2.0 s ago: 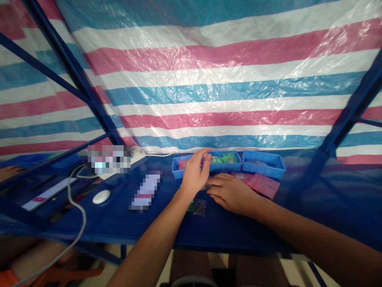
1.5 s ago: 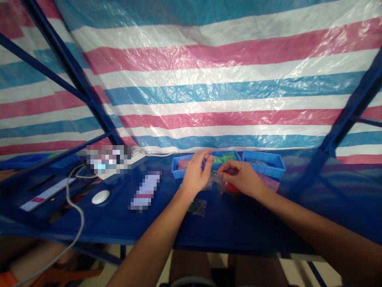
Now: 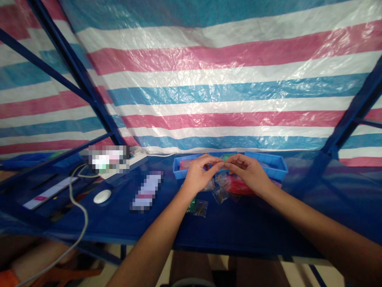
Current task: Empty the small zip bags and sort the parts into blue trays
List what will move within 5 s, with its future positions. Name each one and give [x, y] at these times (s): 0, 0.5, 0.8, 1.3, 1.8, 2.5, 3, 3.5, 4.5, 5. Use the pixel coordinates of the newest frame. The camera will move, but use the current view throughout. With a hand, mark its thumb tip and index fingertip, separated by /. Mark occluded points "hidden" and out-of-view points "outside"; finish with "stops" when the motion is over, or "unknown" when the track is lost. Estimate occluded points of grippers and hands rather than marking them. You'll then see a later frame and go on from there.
small clear zip bag: [223, 168] [222, 169] [222, 170] [223, 167] [223, 165] [224, 162] [255, 162] hidden hidden hidden
small clear zip bag: [221, 195] [221, 195] [221, 195] [221, 195] [221, 195] [221, 195] [221, 195] [221, 195] [221, 180] [223, 166]
left hand: [223, 165]/[223, 163] [221, 167]/[221, 159] [224, 167]/[223, 158] [221, 166]/[222, 165] [220, 166]/[227, 166] [226, 169]/[227, 167] [221, 166]/[223, 167] [217, 159]/[219, 161] [220, 161]/[223, 161] [225, 170]/[224, 160]
right hand: [226, 165]/[226, 164] [223, 169]/[225, 165] [224, 168]/[225, 164] [229, 160]/[226, 163] [228, 163]/[229, 158] [227, 165]/[227, 160] [255, 156]/[260, 163] [222, 184]/[222, 179] [221, 174]/[221, 172] [225, 166]/[225, 159]

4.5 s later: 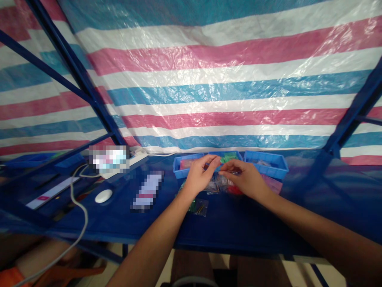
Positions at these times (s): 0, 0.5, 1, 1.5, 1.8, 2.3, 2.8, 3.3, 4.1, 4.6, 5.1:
small clear zip bag: [221, 179] [222, 165] [222, 167] [222, 168] [223, 168] [225, 168] [222, 169] [260, 162] hidden hidden hidden
small clear zip bag: hidden hidden hidden hidden hidden hidden hidden [215, 190] [214, 190] [224, 168] [224, 160]
left hand: [219, 160]/[223, 161] [225, 170]/[224, 159] [223, 173]/[223, 158] [222, 175]/[225, 158] [224, 176]/[227, 161] [224, 175]/[228, 162] [221, 171]/[224, 168] [218, 166]/[222, 160] [214, 163]/[221, 160] [226, 169]/[224, 158] [224, 166]/[219, 156]
right hand: [220, 173]/[221, 171] [224, 166]/[225, 158] [225, 168]/[225, 160] [227, 170]/[225, 162] [228, 172]/[225, 166] [229, 172]/[229, 166] [223, 170]/[223, 166] [258, 157]/[263, 163] [215, 191]/[212, 194] [227, 167]/[224, 160] [228, 164]/[230, 158]

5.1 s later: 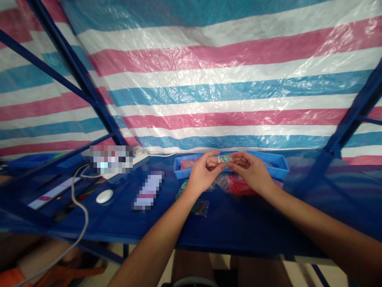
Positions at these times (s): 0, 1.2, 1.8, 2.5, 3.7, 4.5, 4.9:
small clear zip bag: [224, 160] [225, 164] [249, 158] hidden hidden hidden hidden
small clear zip bag: hidden hidden hidden [217, 188] [225, 165] [225, 161] [222, 165]
right hand: [229, 165]/[231, 159] [227, 169]/[225, 160] [249, 156]/[250, 158] [221, 187]/[214, 189] [228, 167]/[227, 161] [230, 163]/[231, 161] [224, 172]/[225, 168]

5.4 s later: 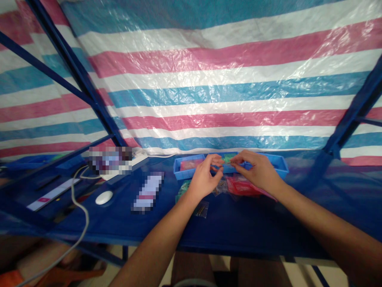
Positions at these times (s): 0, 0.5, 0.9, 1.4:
small clear zip bag: [220, 187] [220, 187] [222, 184] [223, 180]
right hand: [234, 165]/[232, 164] [240, 165]/[240, 163] [219, 196]/[210, 193] [227, 175]/[222, 173]

